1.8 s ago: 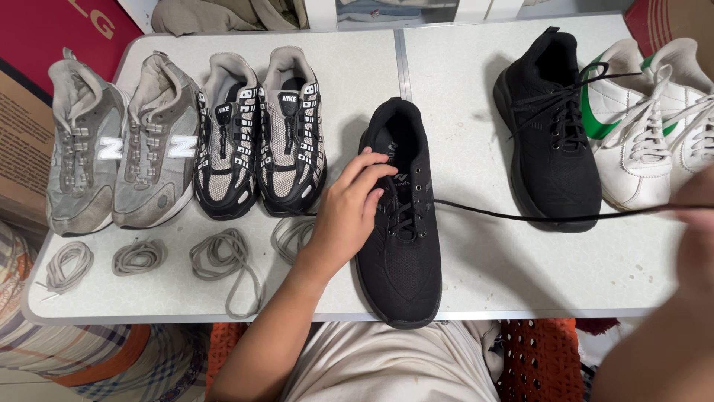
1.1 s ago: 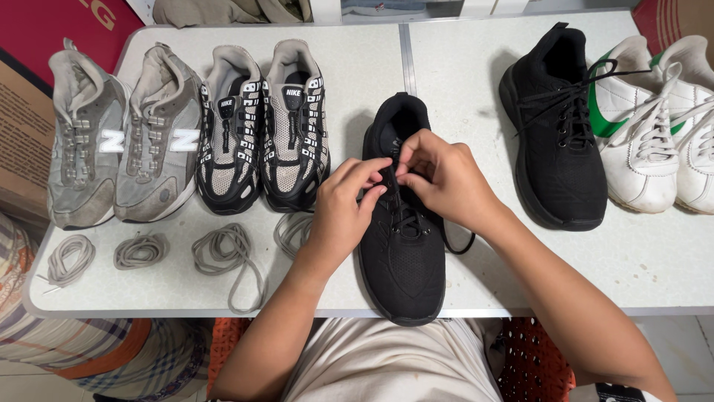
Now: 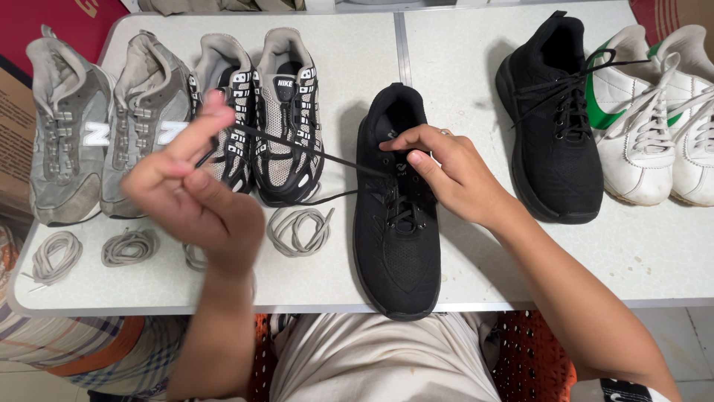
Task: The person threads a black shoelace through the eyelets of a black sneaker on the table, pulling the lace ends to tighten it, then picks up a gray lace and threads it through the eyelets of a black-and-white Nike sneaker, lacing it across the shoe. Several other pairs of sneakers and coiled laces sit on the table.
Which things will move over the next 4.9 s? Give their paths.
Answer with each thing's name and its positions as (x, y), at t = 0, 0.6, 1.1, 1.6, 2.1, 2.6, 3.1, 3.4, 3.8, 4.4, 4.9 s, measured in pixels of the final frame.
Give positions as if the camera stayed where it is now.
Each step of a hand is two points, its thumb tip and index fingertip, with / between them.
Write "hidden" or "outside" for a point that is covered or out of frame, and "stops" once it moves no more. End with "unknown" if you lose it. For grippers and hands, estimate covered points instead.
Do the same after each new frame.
black shoelace: (374, 176) (339, 163) (388, 194) (381, 197) (411, 206) (398, 186) (404, 197) (402, 200) (405, 203) (405, 201) (415, 182)
left hand: (194, 164)/(196, 154) (168, 124)/(162, 120) (300, 138)/(296, 124) (378, 214)/(389, 195) (372, 245)/(366, 243) (383, 198)/(383, 189) (389, 169)/(397, 158) (399, 171)/(397, 164) (409, 177)/(408, 173) (402, 176)/(408, 174) (371, 163)/(387, 156)
right hand: (409, 154)/(398, 146) (381, 171)/(382, 154) (309, 237)/(306, 216) (396, 199)/(384, 209) (575, 54)/(531, 94) (381, 219)/(375, 240) (427, 184)/(409, 153) (425, 182)/(409, 149) (423, 184)/(413, 151) (432, 180)/(433, 172) outside

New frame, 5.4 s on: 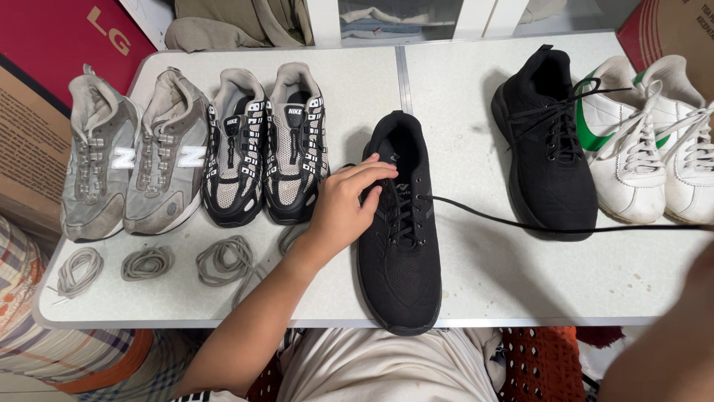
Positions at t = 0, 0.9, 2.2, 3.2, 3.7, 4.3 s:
black shoelace: (422, 203) (402, 209) (371, 184) (348, 198) (406, 209) (408, 208)
left hand: (378, 187)/(391, 175) (381, 186)/(385, 171) (157, 152)/(149, 157) (335, 188)/(334, 182) (404, 171)/(407, 164) (405, 182)/(401, 180)
right hand: (696, 191)/(700, 190) (401, 183)/(404, 178) (400, 185)/(387, 166) (365, 227)/(362, 218) (416, 174)/(407, 158) (423, 190)/(408, 157)

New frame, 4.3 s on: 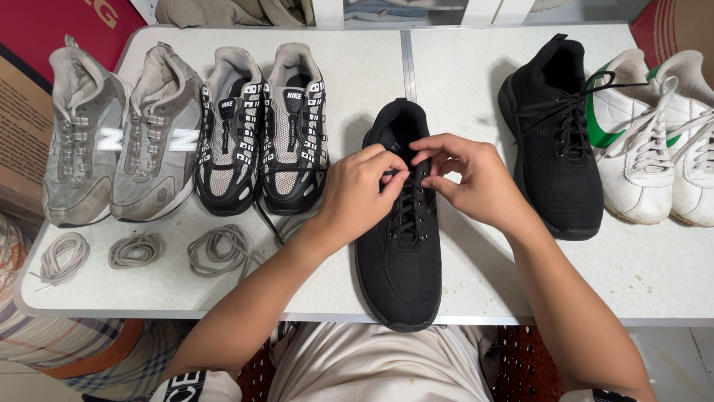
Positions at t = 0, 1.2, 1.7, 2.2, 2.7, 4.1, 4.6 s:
black shoelace: (408, 201) (410, 201) (409, 194) (411, 193) (407, 192) (412, 188) (416, 189)
left hand: (406, 174)/(402, 172) (413, 172)/(410, 171) (373, 138)/(392, 149) (387, 158)/(394, 153) (360, 189)/(351, 202) (407, 189)/(410, 178) (406, 198)/(392, 187)
right hand: (424, 183)/(411, 148) (426, 175)/(424, 168) (508, 143)/(501, 148) outside/(710, 167) (566, 171)/(562, 163) (426, 183)/(430, 181) (415, 168)/(415, 181)

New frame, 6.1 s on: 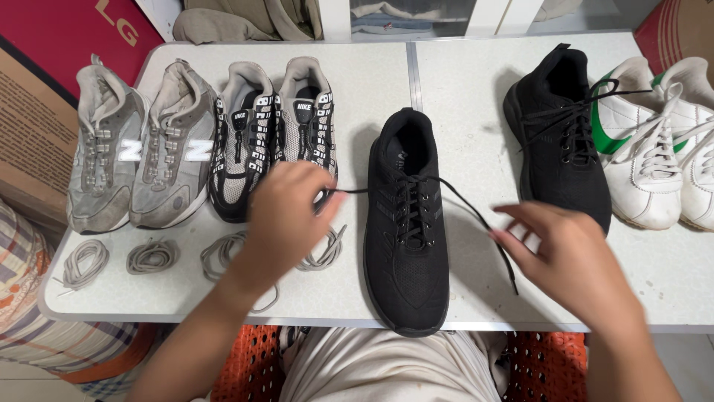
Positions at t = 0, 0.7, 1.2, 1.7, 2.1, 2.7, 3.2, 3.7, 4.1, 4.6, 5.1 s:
left hand: (343, 197)/(329, 189) (374, 180)/(377, 176) (386, 173)/(383, 183) (403, 149)/(412, 152) (405, 151)/(418, 142) (410, 171)/(412, 159) (405, 169)/(413, 159) (408, 182)/(399, 173) (418, 185)/(425, 169) (413, 183)/(415, 170) (409, 181)/(413, 171)
right hand: (496, 237)/(497, 214) (449, 184)/(451, 174) (457, 182)/(459, 196) (438, 165)/(431, 158) (430, 169)/(422, 162) (431, 173)/(431, 162) (434, 178)/(430, 171) (428, 187)/(426, 182) (429, 183)/(425, 164) (424, 188)/(425, 176) (424, 198)/(421, 193)

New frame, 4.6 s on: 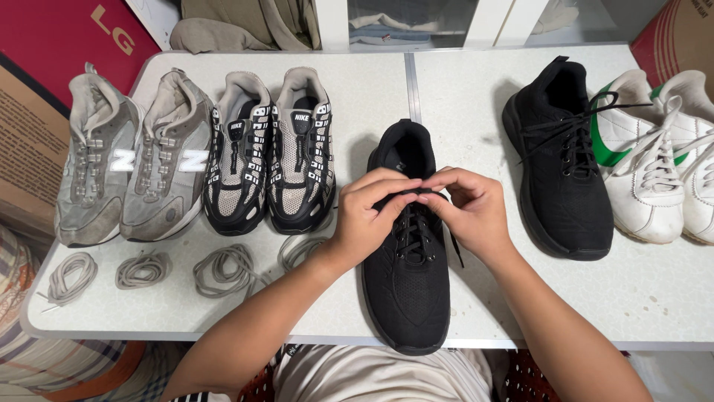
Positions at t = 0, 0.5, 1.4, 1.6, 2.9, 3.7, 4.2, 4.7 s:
black sneaker: (406, 241) (406, 241) (406, 241) (406, 241) (406, 241) (417, 224) (460, 185) (483, 161)
black shoelace: (412, 210) (412, 212) (415, 212) (415, 215) (504, 125) stops
left hand: (412, 194)/(414, 182) (408, 192)/(412, 182) (409, 206)/(410, 204) (411, 209)/(411, 205) (340, 246)/(330, 209) (406, 335)/(366, 260) (444, 282)/(405, 214) (460, 260)/(432, 196)
right hand: (423, 200)/(424, 187) (423, 209)/(420, 204) (424, 200)/(416, 196) (422, 195)/(418, 197) (455, 242)/(457, 215) (415, 340)/(456, 255) (443, 296)/(497, 215) (472, 268)/(510, 221)

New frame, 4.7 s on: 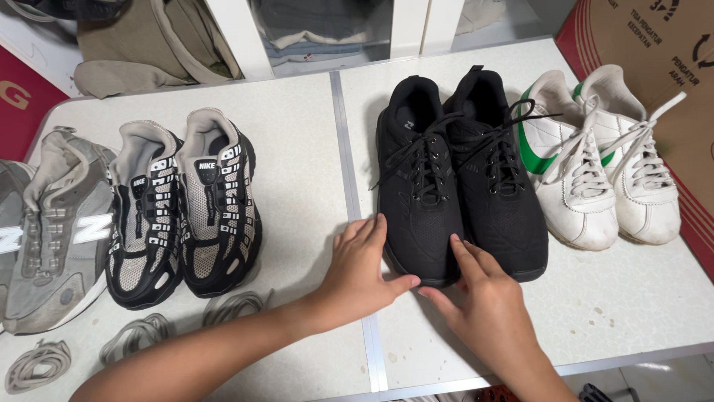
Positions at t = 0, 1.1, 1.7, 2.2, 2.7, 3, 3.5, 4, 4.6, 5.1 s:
black-and-white Nike sneaker: (219, 202) (219, 202) (231, 198) (265, 179) (342, 217) (346, 214) (335, 217) (330, 215) stops
gray shoelace: (235, 309) (235, 309) (235, 309) (235, 309) (235, 309) (245, 304) (245, 300) (232, 297) (237, 340) (294, 296)
left hand: (414, 283)/(379, 218) (274, 326)/(248, 279) (265, 294)/(209, 239) (292, 287)/(263, 246) (366, 339)/(330, 280) (293, 317)/(273, 289) (290, 316)/(279, 315) (277, 317)/(272, 304) (328, 318)/(317, 313) (356, 290)/(346, 272)
right hand: (425, 293)/(457, 237) (335, 330)/(333, 275) (255, 180)/(260, 134) (299, 138)/(304, 124) (366, 175)/(370, 164) (369, 185)/(366, 161) (368, 214)/(370, 182) (347, 249)/(341, 218) (327, 313)/(312, 303) (377, 268)/(367, 268)

